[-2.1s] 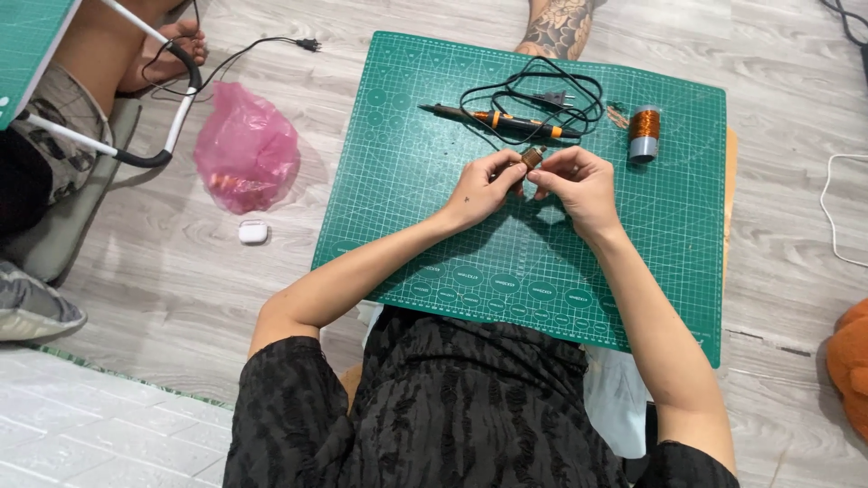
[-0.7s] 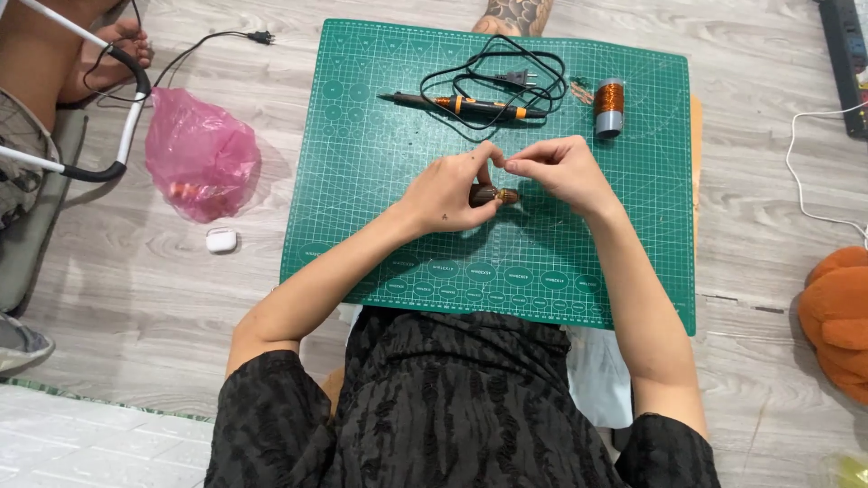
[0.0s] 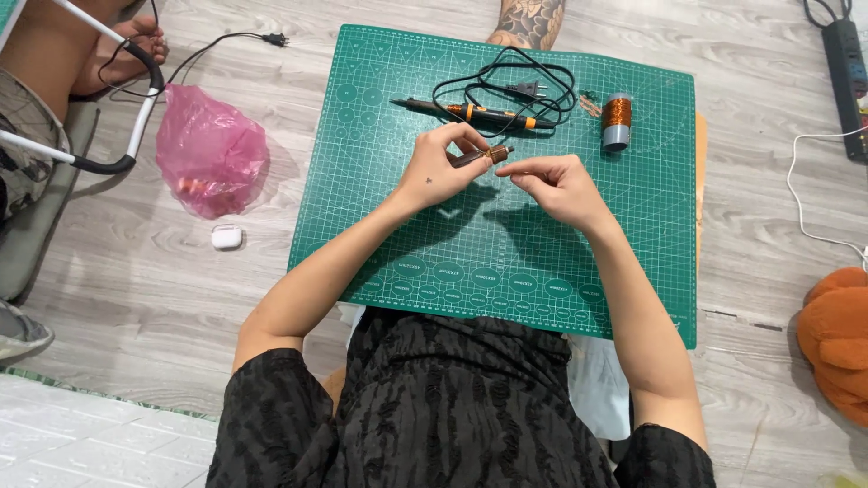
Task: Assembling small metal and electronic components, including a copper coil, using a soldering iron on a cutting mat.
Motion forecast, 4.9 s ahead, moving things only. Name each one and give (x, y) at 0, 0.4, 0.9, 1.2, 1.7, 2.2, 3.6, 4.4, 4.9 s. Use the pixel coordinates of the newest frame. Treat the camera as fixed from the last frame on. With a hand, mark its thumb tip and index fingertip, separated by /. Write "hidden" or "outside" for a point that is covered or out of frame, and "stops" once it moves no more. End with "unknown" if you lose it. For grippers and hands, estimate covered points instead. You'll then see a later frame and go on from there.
copper-wound motor armature: (473, 159) (481, 162) (489, 181) (489, 194) (483, 178) (477, 155) (494, 207) (471, 148) (485, 203)
left hand: (485, 161)/(489, 150) (487, 158)/(491, 146) (501, 181)/(504, 168) (504, 195)/(506, 172) (495, 180)/(495, 171) (485, 151)/(487, 141) (510, 207)/(514, 200) (483, 132)/(479, 125) (503, 193)/(505, 162)
right hand: (516, 177)/(502, 173) (520, 174)/(505, 170) (527, 173)/(507, 167) (530, 165)/(517, 163) (522, 166)/(517, 171) (514, 170)/(497, 168) (539, 148)/(539, 152) (525, 164)/(505, 164) (515, 175)/(511, 165)

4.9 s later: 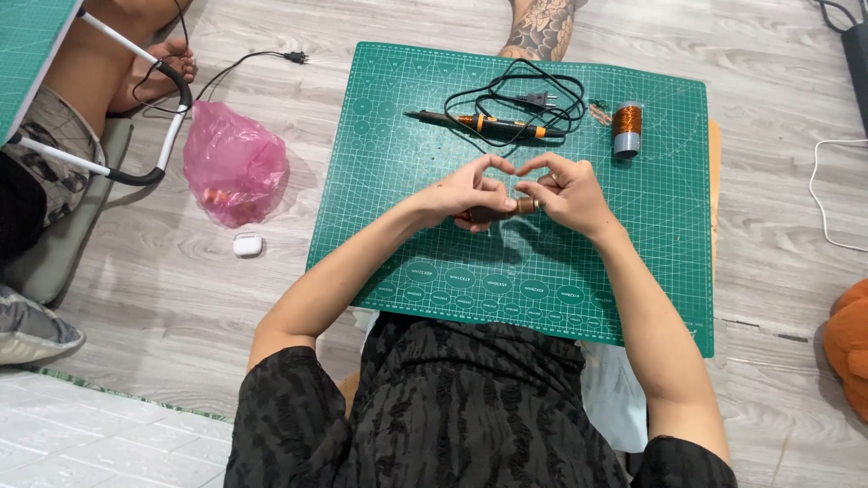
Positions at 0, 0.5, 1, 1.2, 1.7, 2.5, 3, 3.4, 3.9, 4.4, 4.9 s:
copper-wound motor armature: (492, 211) (496, 218) (501, 195) (492, 182) (495, 182) (496, 218) (497, 214) (493, 196) (488, 172) (494, 188) (496, 198)
left hand: (509, 201)/(512, 172) (515, 215)/(518, 207) (511, 199)/(512, 187) (505, 184)/(505, 173) (504, 171)/(502, 164) (513, 215)/(512, 184) (513, 219)/(513, 203) (509, 200)/(513, 190) (505, 168)/(504, 157) (511, 191)/(511, 156) (515, 202)/(517, 162)
right hand: (521, 184)/(517, 175) (523, 186)/(537, 185) (529, 180)/(543, 181) (526, 185)/(535, 188) (529, 182)/(518, 187) (526, 187)/(519, 187) (526, 180)/(529, 181) (531, 175)/(531, 180) (530, 176)/(514, 175) (536, 188)/(515, 184) (523, 191)/(513, 166)

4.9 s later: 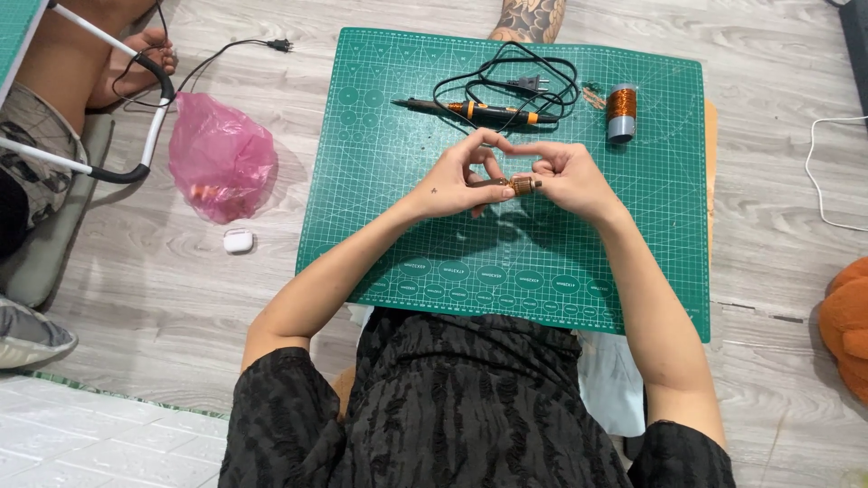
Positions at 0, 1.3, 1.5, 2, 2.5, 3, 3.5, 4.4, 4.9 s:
copper-wound motor armature: (491, 186) (490, 211) (490, 203) (490, 190) (479, 161) (479, 156) (495, 196) (493, 187) (476, 145)
left hand: (510, 190)/(512, 148) (508, 217)/(507, 196) (508, 209)/(507, 195) (510, 196)/(510, 181) (496, 158)/(494, 148) (497, 151)/(495, 138) (511, 190)/(510, 159) (514, 193)/(513, 181) (489, 140)/(489, 140)
right hand: (518, 178)/(508, 152) (508, 188)/(513, 187) (513, 179)/(515, 180) (513, 170)/(521, 175) (519, 171)/(513, 168) (520, 170)/(512, 166) (521, 176)/(521, 171) (523, 171)/(533, 169) (523, 158)/(516, 156)

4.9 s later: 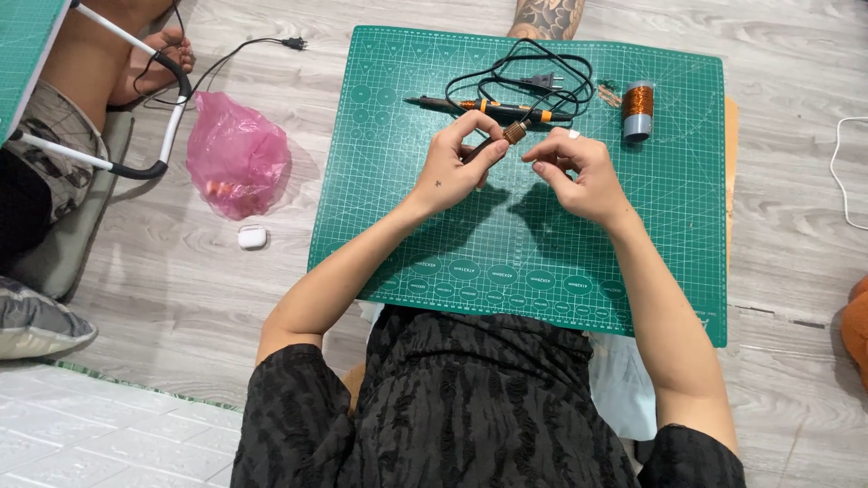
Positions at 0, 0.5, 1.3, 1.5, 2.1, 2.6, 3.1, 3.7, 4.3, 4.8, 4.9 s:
copper-wound motor armature: (487, 148) (489, 156) (494, 183) (494, 190) (496, 218) (499, 216) (498, 214) (499, 189) (463, 137) stops
left hand: (500, 142)/(500, 142) (495, 135)/(495, 121) (499, 161)/(507, 163) (501, 169)/(514, 163) (509, 207)/(522, 208) (514, 199)/(526, 201) (519, 194)/(518, 204) (510, 161)/(513, 172) (447, 107)/(462, 115) (443, 108)/(472, 115) (443, 106)/(472, 115)
right hand: (534, 160)/(527, 158) (535, 166)/(527, 162) (528, 163)/(530, 172) (533, 165)/(537, 167) (524, 194)/(538, 195) (527, 182)/(537, 184) (528, 173)/(538, 175) (526, 165)/(532, 166) (498, 215)/(499, 205) (491, 196)/(493, 170) (488, 201)/(485, 179)

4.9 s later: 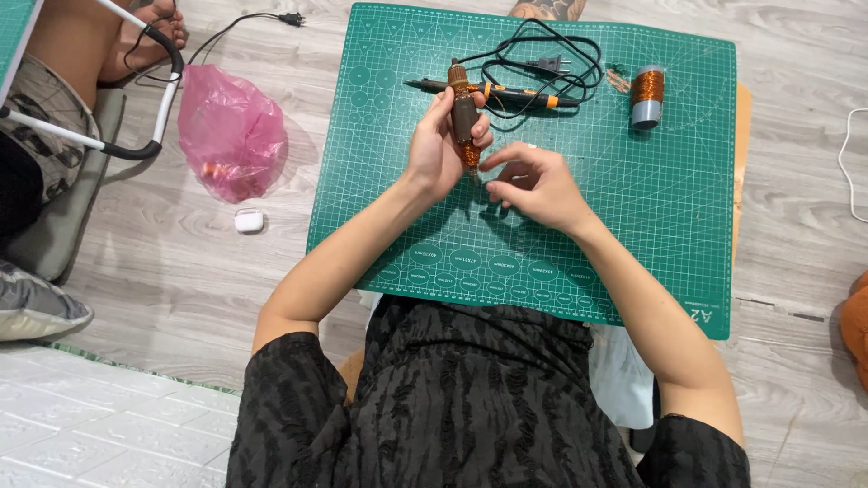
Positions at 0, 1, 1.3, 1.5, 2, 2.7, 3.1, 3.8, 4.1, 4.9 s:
copper-wound motor armature: (464, 118) (453, 116) (448, 116) (443, 111) (418, 100) (408, 96) (426, 102) (489, 178) (490, 195) (489, 201)
left hand: (446, 88)/(477, 98) (435, 89)/(465, 94) (431, 88)/(459, 94) (428, 83)/(454, 88) (400, 70)/(421, 69) (391, 67)/(413, 66) (413, 72)/(434, 77) (507, 152)/(505, 165) (512, 175)/(504, 183) (511, 185)/(506, 193)
right hand: (492, 188)/(489, 166) (485, 199)/(477, 201) (497, 189)/(500, 189) (502, 200)/(508, 202) (529, 187)/(520, 186) (523, 194)/(503, 191) (534, 190)/(510, 184) (535, 158)/(522, 132) (534, 184)/(513, 158) (536, 185)/(522, 183)

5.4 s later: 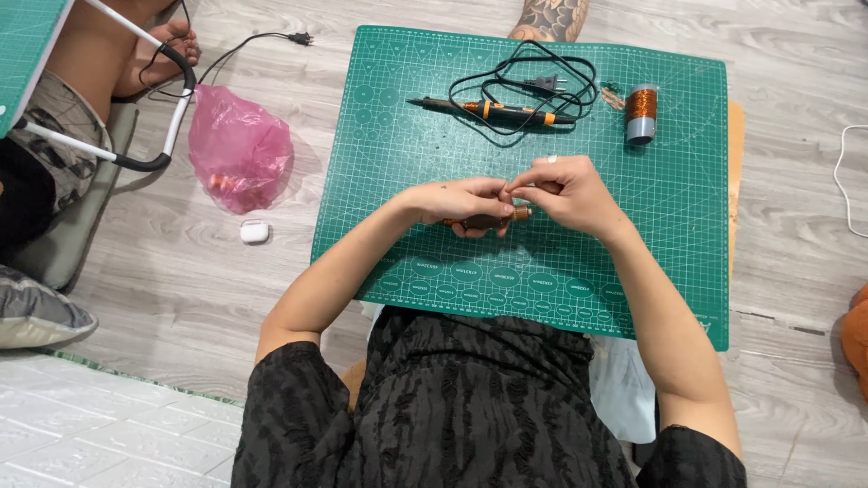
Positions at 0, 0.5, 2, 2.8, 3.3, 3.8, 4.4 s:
copper-wound motor armature: (486, 218) (488, 217) (485, 168) (492, 206) (492, 221) (490, 198) (495, 176)
left hand: (508, 208)/(504, 212) (509, 207)/(509, 204) (503, 160)/(497, 147) (512, 195)/(513, 197) (515, 216)/(514, 210) (510, 199)/(510, 181) (507, 171)/(506, 155)
right hand: (513, 192)/(508, 191) (521, 176)/(518, 185) (543, 163)/(519, 165) (533, 186)/(525, 185) (519, 191)/(530, 191) (526, 176)/(536, 182) (532, 182)/(527, 187)

